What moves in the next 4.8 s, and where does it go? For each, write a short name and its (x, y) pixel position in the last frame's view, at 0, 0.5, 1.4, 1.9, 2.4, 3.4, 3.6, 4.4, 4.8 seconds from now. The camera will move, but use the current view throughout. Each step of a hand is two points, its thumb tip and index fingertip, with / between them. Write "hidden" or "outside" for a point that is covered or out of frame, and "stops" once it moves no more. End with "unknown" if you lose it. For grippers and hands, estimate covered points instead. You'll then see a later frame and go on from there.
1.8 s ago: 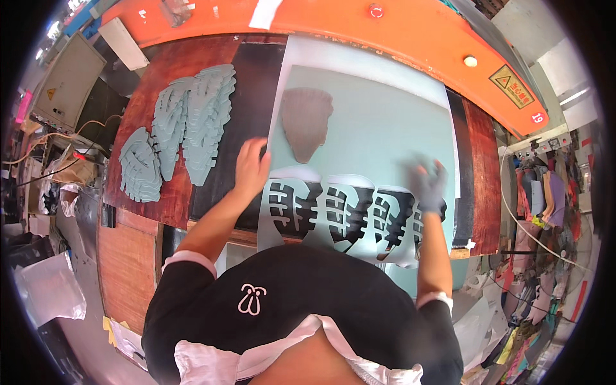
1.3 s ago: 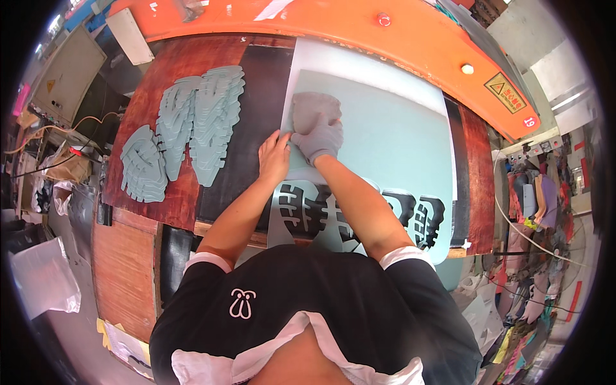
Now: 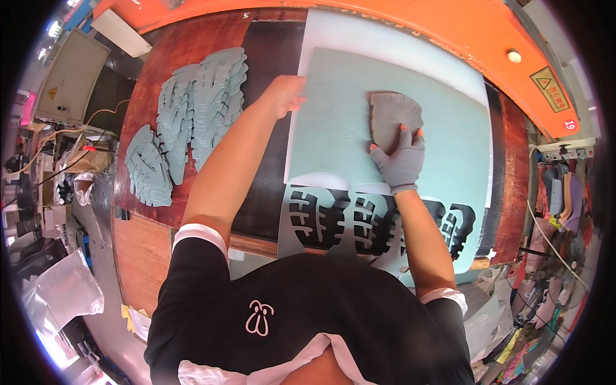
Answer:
sole-shaped metal cutting die: (395, 120) (395, 119) (392, 117) (388, 114) (388, 121) (378, 124) stops
large teal sheet with cutouts: (380, 178) (378, 180) (384, 180) (389, 175) (387, 178) (386, 163) (361, 289) stops
sliding wooden press table with black mat: (262, 164) (262, 164) (262, 164) (262, 164) (262, 164) (262, 193) (244, 171) (228, 234) (251, 245)
left hand: (305, 79)/(304, 83) (308, 76)/(311, 78) (351, 178)/(357, 165) (352, 177)/(359, 165) (351, 177)/(358, 164) (264, 205)/(258, 213) (264, 202)/(257, 210) (260, 188)/(251, 197) (266, 218)/(257, 228)
right hand: (372, 148)/(404, 126) (374, 146)/(405, 125) (368, 137)/(401, 112) (366, 134)/(392, 112) (369, 132)/(395, 114) (446, 231)/(452, 227) (503, 225)/(496, 219) (475, 206)/(475, 210) (476, 229)/(471, 229)

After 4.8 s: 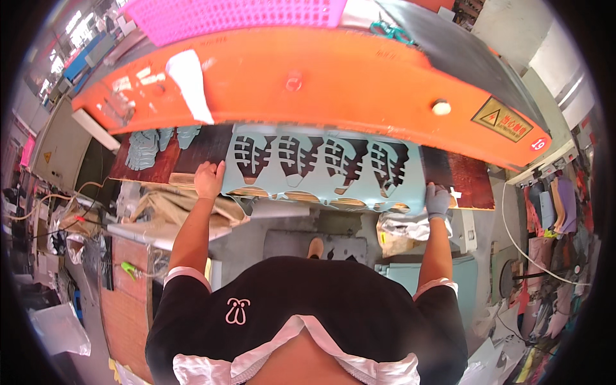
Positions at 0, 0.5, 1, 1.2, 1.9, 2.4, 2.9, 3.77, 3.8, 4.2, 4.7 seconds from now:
sole-shaped metal cutting die: (309, 95) (309, 95) (311, 190) (309, 192) (358, 202) (347, 207) stops
sliding wooden press table with black mat: (204, 154) (191, 221) (193, 242) (193, 242) (193, 242) (193, 242) (193, 253) (178, 292) (177, 291) (178, 285) (200, 334)
left hand: (223, 164)/(215, 175) (213, 262)/(208, 272) (232, 265)/(225, 252) (272, 253)/(272, 238) (270, 254)/(269, 239) (252, 280)/(250, 267) (217, 299)/(211, 294) (205, 279)/(203, 285) (205, 279)/(203, 285) (207, 271)/(203, 278) (217, 342)/(215, 346)
right hand: (431, 184)/(429, 190) (441, 268)/(438, 272) (280, 224)/(306, 198) (275, 230)/(302, 204) (327, 232)/(354, 209) (386, 252)/(405, 237) (419, 297)/(423, 296) (423, 278)/(425, 277) (422, 276)/(425, 276) (420, 272)/(420, 271) (419, 338)/(418, 335)

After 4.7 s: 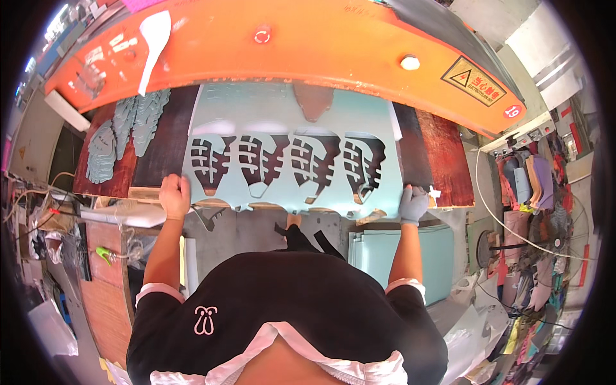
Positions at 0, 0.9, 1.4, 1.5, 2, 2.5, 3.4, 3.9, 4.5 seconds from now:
sole-shaped metal cutting die: (313, 98) (312, 158) (349, 160) (367, 161) (364, 171) (365, 176) hidden hidden hidden
sliding wooden press table with black mat: (171, 144) (160, 204) (160, 204) (160, 204) (160, 204) (160, 204) (156, 252) (160, 295) (160, 278)
left hand: (183, 178)/(179, 187) (283, 212)/(284, 195) (284, 211)/(285, 198) (285, 210)/(286, 197) (286, 210)/(285, 197) (236, 252)/(234, 239) (179, 262)/(182, 272) (175, 253)/(177, 260) (178, 256)/(178, 257)
right hand: (408, 188)/(407, 191) (289, 187)/(318, 165) (337, 177)/(357, 155) (347, 181)/(371, 160) (345, 189)/(367, 169) (408, 250)/(422, 243) (427, 222)/(420, 217) (384, 245)/(386, 244) (397, 252)/(397, 253)

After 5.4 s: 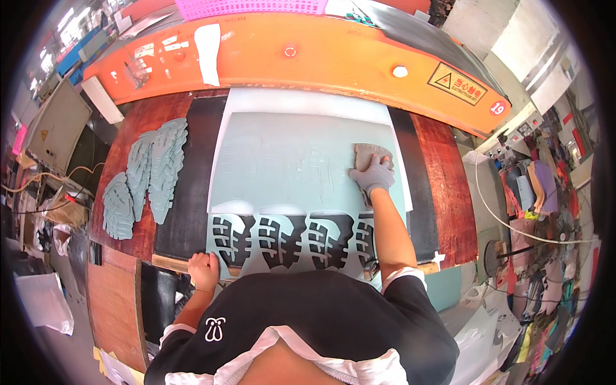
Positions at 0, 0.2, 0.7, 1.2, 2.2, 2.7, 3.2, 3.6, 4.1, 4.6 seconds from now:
sole-shaped metal cutting die: (372, 166) (374, 165) (440, 219) (432, 224) stops
large teal sheet with cutouts: (306, 207) (306, 207) (306, 207) (306, 206) (295, 214) (298, 219) (304, 222) (307, 223) (310, 224) (309, 229)
teal cut shoe piece: hidden hidden hidden hidden (237, 195) (269, 121) (280, 181) (283, 191) (337, 83) (324, 185)
left hand: (212, 253)/(210, 266) (211, 256)/(209, 267) (211, 250)/(202, 246) (211, 217)/(211, 222) (236, 215)/(254, 210) (239, 223)/(255, 220) (262, 222)/(278, 220) (262, 215)/(279, 216) (261, 220)/(276, 223) (294, 243)/(300, 239)
right hand: (352, 173)/(377, 157) (357, 173)/(379, 157) (426, 221)/(442, 211) (403, 235)/(403, 229) (246, 201)/(242, 194) (278, 87)/(276, 93) (288, 182)/(282, 177) (295, 183)/(294, 175) (355, 86)/(352, 90) (339, 216)/(334, 205)

